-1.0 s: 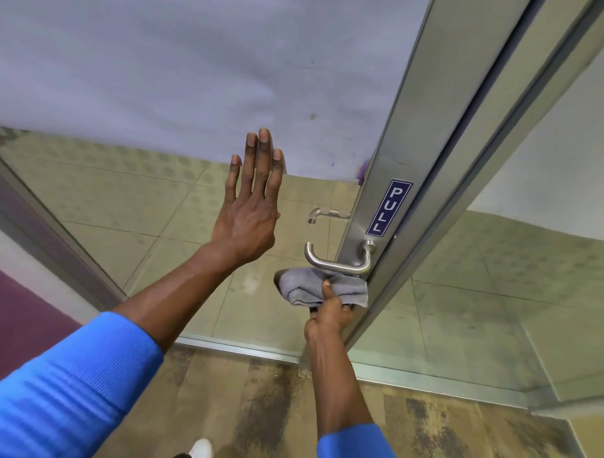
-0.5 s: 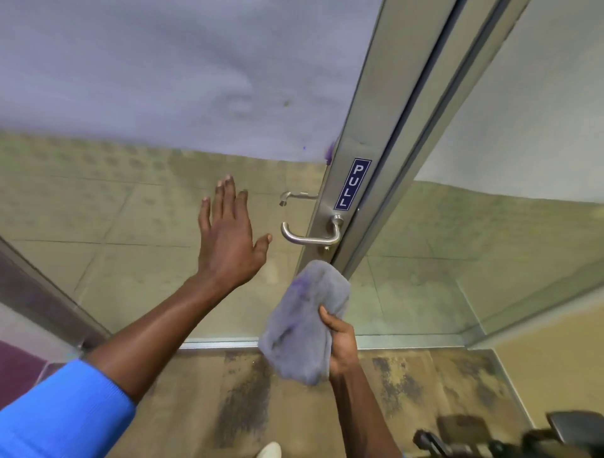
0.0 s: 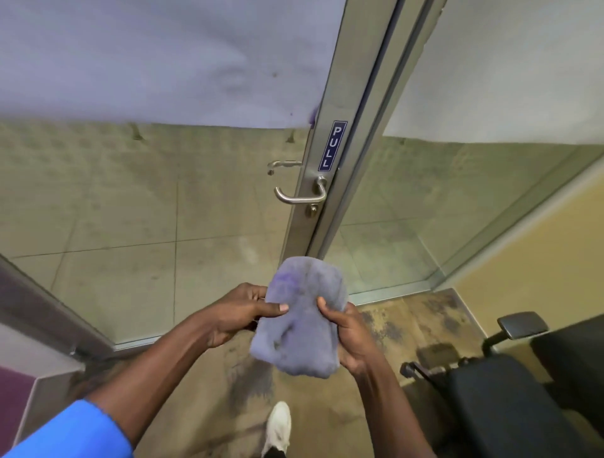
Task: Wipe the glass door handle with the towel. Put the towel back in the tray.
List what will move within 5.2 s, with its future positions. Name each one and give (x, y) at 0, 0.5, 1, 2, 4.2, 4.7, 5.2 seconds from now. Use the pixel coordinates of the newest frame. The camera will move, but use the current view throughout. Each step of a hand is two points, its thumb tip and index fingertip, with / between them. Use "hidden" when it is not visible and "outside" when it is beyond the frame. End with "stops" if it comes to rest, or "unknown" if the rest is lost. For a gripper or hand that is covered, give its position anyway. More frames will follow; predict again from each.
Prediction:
grey towel: (300, 317) (321, 404) outside outside hidden hidden outside
left hand: (291, 307)/(287, 314) (283, 373)/(296, 372) (399, 423)/(398, 426) outside unknown
right hand: (310, 303)/(302, 298) (352, 376)/(333, 389) (438, 439)/(449, 429) outside unknown

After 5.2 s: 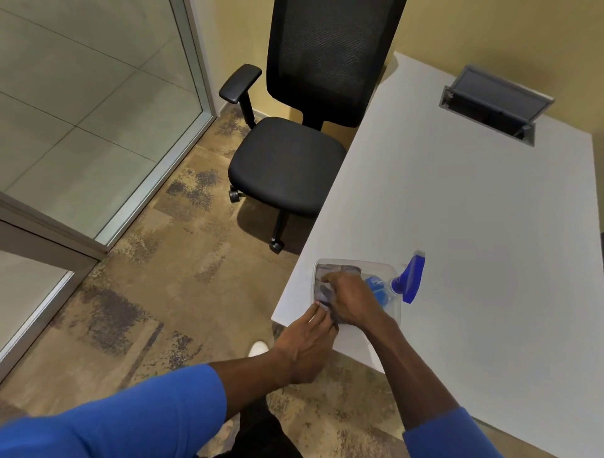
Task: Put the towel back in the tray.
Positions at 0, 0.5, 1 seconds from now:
grey towel: (328, 284) (327, 283) (321, 317)
left hand: (328, 340)/(332, 312) (317, 352)/(332, 312) (253, 277)/(253, 255)
right hand: (332, 292)/(329, 282) (323, 292)/(327, 280) (271, 253)/(276, 237)

